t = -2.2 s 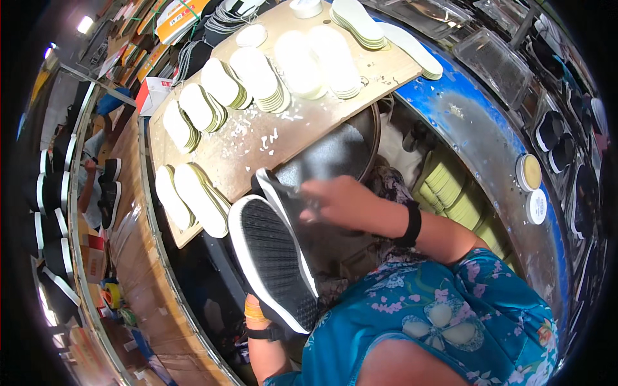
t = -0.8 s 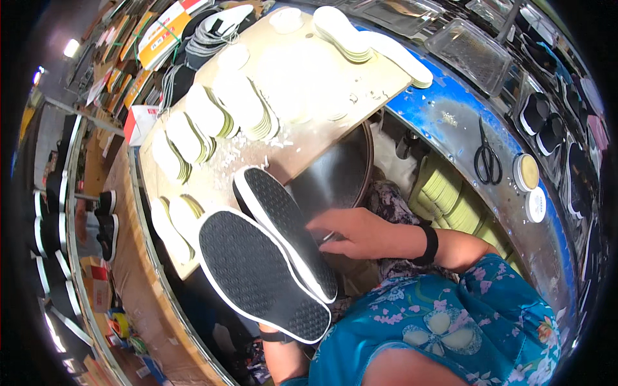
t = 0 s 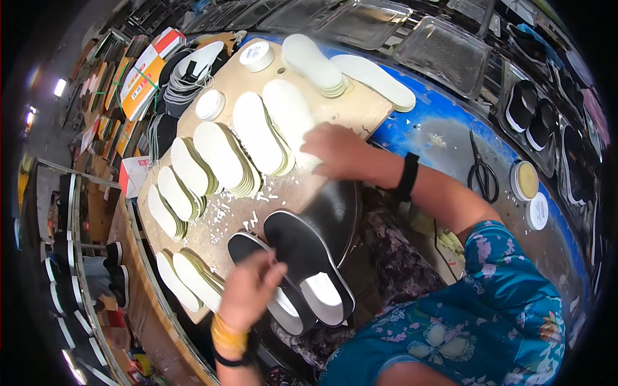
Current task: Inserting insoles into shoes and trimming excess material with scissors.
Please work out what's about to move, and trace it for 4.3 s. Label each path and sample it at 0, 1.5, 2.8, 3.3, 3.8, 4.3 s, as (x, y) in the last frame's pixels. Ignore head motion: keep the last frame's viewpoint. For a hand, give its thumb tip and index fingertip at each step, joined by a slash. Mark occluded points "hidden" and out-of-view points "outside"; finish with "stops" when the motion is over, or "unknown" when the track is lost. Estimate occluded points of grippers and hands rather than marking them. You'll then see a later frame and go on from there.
pair of black slip-on shoes with white trim: (293, 270) (293, 270) (285, 255) (286, 253) (282, 256) (243, 313)
white and green insole: (291, 116) (256, 359) (279, 271) (291, 281) (301, 300) hidden
white and green insole: hidden (385, 267) (324, 260) (318, 261) (311, 262) hidden
left hand: (284, 263)/(274, 255) (249, 375)/(250, 369) (302, 296)/(300, 291) (300, 293)/(285, 271) (297, 259)/(283, 271) (248, 320)/(247, 311)
right hand: (319, 167)/(312, 153) (466, 253)/(449, 241) (344, 287)/(340, 281) (322, 271)/(318, 263) (354, 232)/(347, 216) (481, 169)/(482, 163)

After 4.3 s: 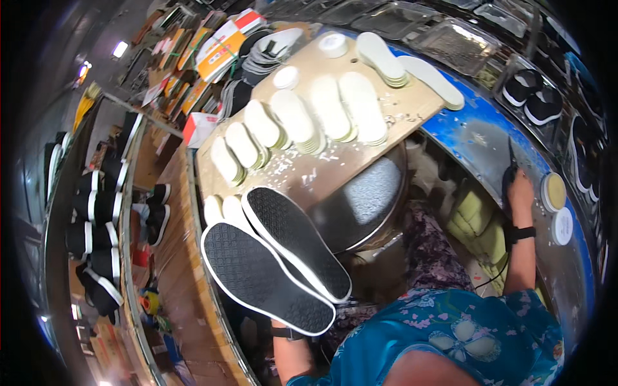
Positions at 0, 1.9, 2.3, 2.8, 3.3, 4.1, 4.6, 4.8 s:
large black-handled scissors: (511, 174) (381, 200) (386, 196) (376, 234) (385, 193) (484, 43) (321, 292) (319, 297)
pair of black slip-on shoes with white trim: (278, 259) (322, 231) (271, 276) hidden hidden hidden hidden hidden
white and green insole: hidden (307, 254) (216, 307) hidden hidden hidden hidden hidden
white and green insole: hidden (339, 248) (252, 270) hidden hidden hidden hidden hidden
pair of black slip-on shoes with ridged soles: (533, 96) (533, 96) (533, 96) (533, 96) (533, 96) (492, 57) (319, 209) (319, 225)
left hand: (280, 267)/(282, 258) (349, 280)/(331, 257) (282, 327)/(251, 334) unknown
right hand: (517, 178)/(519, 173) (386, 214)/(388, 198) (386, 203)/(383, 184) (371, 230)/(366, 206) (381, 211)/(371, 184) (482, 52)/(490, 40) (352, 275)/(323, 274) (356, 286)/(324, 277)

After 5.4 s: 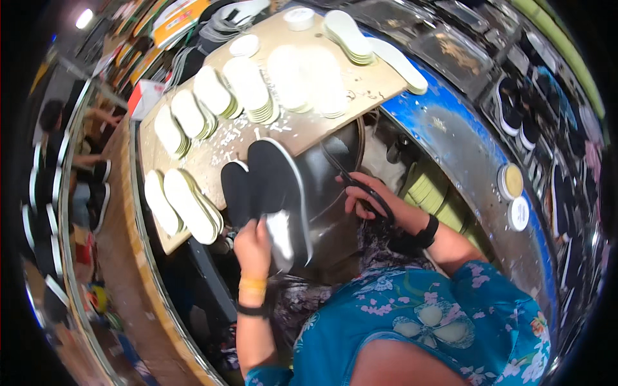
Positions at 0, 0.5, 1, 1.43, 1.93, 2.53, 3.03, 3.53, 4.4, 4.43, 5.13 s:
large black-handled scissors: (355, 185) (322, 202) (353, 229) (342, 236) (317, 248) (309, 252) (299, 233) (287, 232) (460, 66) (459, 66) (326, 255)
pair of black slip-on shoes with ridged soles: (267, 201) (270, 255) (264, 240) (221, 243) (215, 251) (190, 268) outside hidden hidden hidden hidden
pair of black slip-on shoes with tan gussets: (517, 113) (517, 113) (517, 113) (517, 113) (517, 113) (517, 113) (517, 113) (517, 113) (479, 65) (479, 65) (298, 174)
left hand: (263, 224)/(260, 225) (250, 280)/(248, 265) (240, 270)/(238, 261) (228, 276)/(238, 268) (249, 254)/(260, 246) (236, 262)/(243, 249) outside (178, 345)/(176, 339) (334, 208)/(320, 206) (333, 208)/(319, 205) (274, 213)/(289, 195)
right hand: (347, 196)/(337, 182) (335, 223)/(318, 191) (359, 247)/(343, 219) (350, 253)/(339, 230) (326, 270)/(316, 241) (322, 271)/(306, 249) (304, 251)/(294, 228) (297, 247)/(283, 225) (467, 77)/(465, 53) (462, 78)/(462, 54) (339, 244)/(310, 224)

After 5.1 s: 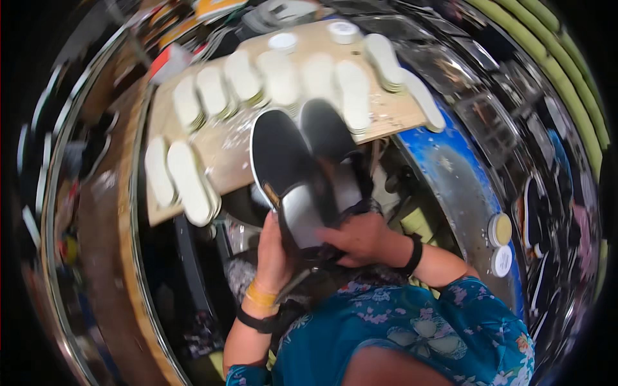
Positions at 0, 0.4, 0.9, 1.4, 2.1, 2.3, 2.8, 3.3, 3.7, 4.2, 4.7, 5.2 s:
large black-handled scissors: (320, 264) (299, 237) (323, 211) (317, 247) (304, 230) (307, 226) (250, 200) (285, 179) (300, 229) (301, 224) (294, 216) (300, 220)
pair of black slip-on shoes with tan gussets: (311, 179) (262, 220) (268, 219) (278, 203) (272, 212) (277, 209) (272, 207) (285, 194) stops
left hand: (277, 212)/(294, 198) (247, 245)/(254, 237) (277, 242)/(266, 249) (258, 233)/(267, 234) (229, 225)/(238, 220) (252, 225)/(251, 216) (253, 222)/(250, 221) (261, 212)/(266, 214) (261, 214)/(267, 215) (270, 217)/(274, 219) (276, 223)/(279, 224) (248, 235)/(239, 230)
right hand: (333, 257)/(312, 231) (302, 252)/(287, 221) (315, 234)/(316, 200) (313, 264)/(310, 239) (297, 242)/(303, 234) (290, 239)/(292, 221) (267, 208)/(251, 189) (282, 194)/(286, 168) (293, 236)/(306, 240) (292, 233)/(303, 234) (284, 221)/(297, 229) (300, 223)/(306, 227)

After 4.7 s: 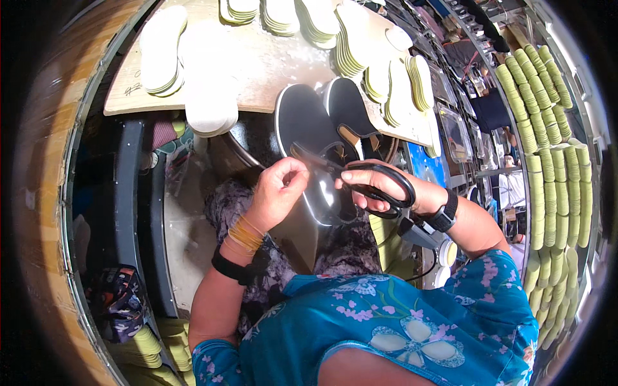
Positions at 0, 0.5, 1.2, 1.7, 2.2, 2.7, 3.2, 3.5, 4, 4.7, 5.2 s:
large black-handled scissors: (353, 175) (384, 181) (372, 186) (358, 175) (375, 198) (386, 176) (375, 184) (369, 178) (395, 184) (405, 226) (408, 215)
left hand: (303, 174)/(305, 177) (260, 176)/(249, 165) (292, 156)/(292, 158) (296, 163)/(297, 163) (291, 163)/(293, 163) (308, 169)/(301, 165) (298, 163)/(301, 167) (301, 165)/(305, 170) (264, 199)/(258, 180) (340, 188)/(335, 200) (341, 183)/(337, 195)
right hand: (345, 175)/(341, 190) (399, 185)/(374, 191) (366, 183)/(358, 199) (351, 175)/(349, 189) (377, 217)/(369, 210) (376, 194)/(378, 179) (373, 190)/(371, 200) (364, 183)/(367, 194) (406, 192)/(388, 196) (402, 247)/(398, 224) (431, 226)/(420, 205)

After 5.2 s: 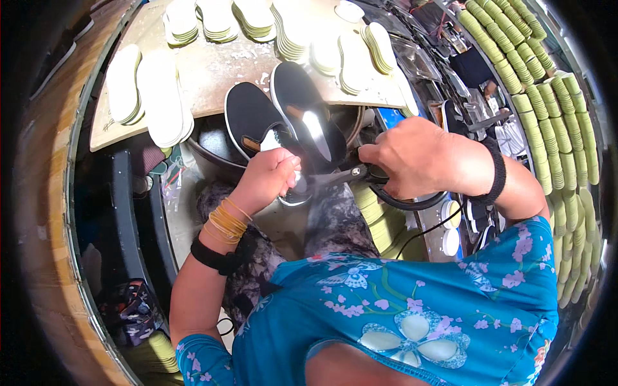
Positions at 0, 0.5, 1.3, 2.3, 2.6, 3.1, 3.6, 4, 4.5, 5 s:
large black-handled scissors: (365, 174) (350, 172) (359, 172) (354, 177) (341, 176) (345, 170) (376, 201) (349, 198) (329, 199) (375, 201)
left hand: (295, 158)/(297, 171) (296, 156)/(298, 168) (279, 178)/(277, 179) (297, 163)/(287, 160) (298, 163)/(287, 161) (270, 179)/(269, 188) (298, 204)/(286, 202) (277, 221)/(275, 222) (299, 233)/(295, 234) (169, 286)/(150, 260)
right hand: (392, 181)/(378, 161) (370, 173)/(357, 156) (381, 183)/(365, 161) (342, 191)/(367, 197) (331, 190)/(361, 197) (334, 180)/(356, 186) (388, 215)/(373, 210) (354, 209)/(342, 211) (327, 207)/(334, 211) (395, 208)/(367, 210)

